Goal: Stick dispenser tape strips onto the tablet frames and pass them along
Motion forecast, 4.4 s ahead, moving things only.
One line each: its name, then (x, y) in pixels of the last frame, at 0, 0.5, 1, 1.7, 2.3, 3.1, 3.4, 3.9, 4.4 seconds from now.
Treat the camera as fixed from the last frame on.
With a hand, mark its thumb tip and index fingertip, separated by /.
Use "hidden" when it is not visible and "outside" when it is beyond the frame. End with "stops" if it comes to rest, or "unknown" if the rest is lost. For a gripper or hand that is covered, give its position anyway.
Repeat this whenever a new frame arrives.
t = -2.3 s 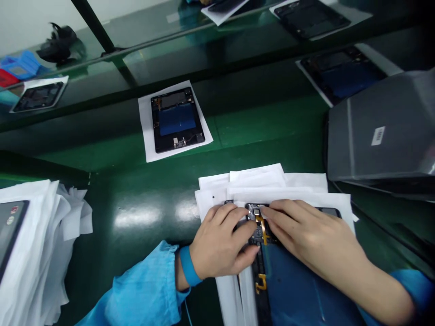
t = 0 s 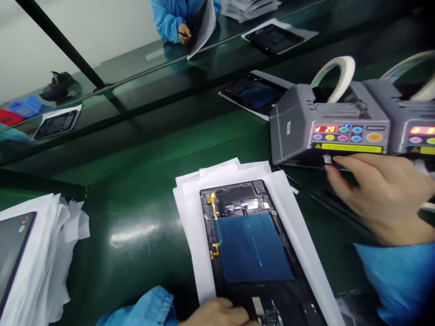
black tablet frame with blue panel on white sheet: (239, 225) (251, 241) stops
small white tape strip: (328, 159) (235, 199) (234, 192) (208, 193) (240, 186) (274, 190) (276, 192) stops
right hand: (332, 174)/(333, 158) (252, 205)/(245, 205) (250, 200)/(237, 196) (220, 195)/(216, 192) (253, 190)/(246, 186) (277, 197)/(268, 194) (277, 198)/(266, 195) stops

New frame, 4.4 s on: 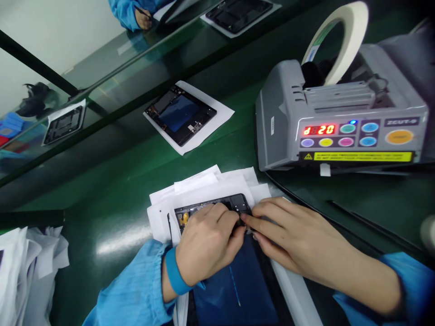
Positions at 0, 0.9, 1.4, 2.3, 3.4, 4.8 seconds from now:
small white tape strip: (249, 231) hidden hidden (252, 233) hidden (244, 217)
left hand: (239, 223)/(238, 228) (240, 226)/(241, 234) (238, 221)/(238, 232) (239, 227)/(240, 219) (240, 228)/(243, 228) (237, 225)/(238, 235)
right hand: (256, 227)/(242, 218) (256, 228)/(244, 223) (257, 225)/(246, 220) (256, 227)/(245, 219) (259, 228)/(248, 223) (251, 216)/(246, 213)

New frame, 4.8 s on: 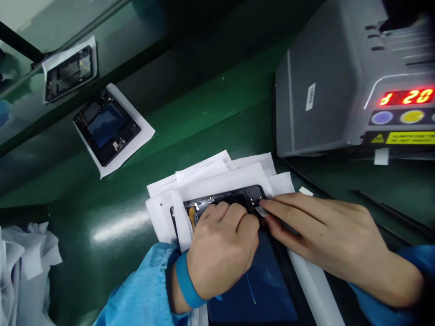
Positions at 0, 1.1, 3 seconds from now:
small white tape strip: (261, 212) hidden (227, 251)
left hand: (253, 221)/(252, 231) (254, 225)/(250, 234) (193, 265)/(189, 229)
right hand: (270, 211)/(264, 208) (267, 216)/(262, 214) (224, 249)/(215, 241)

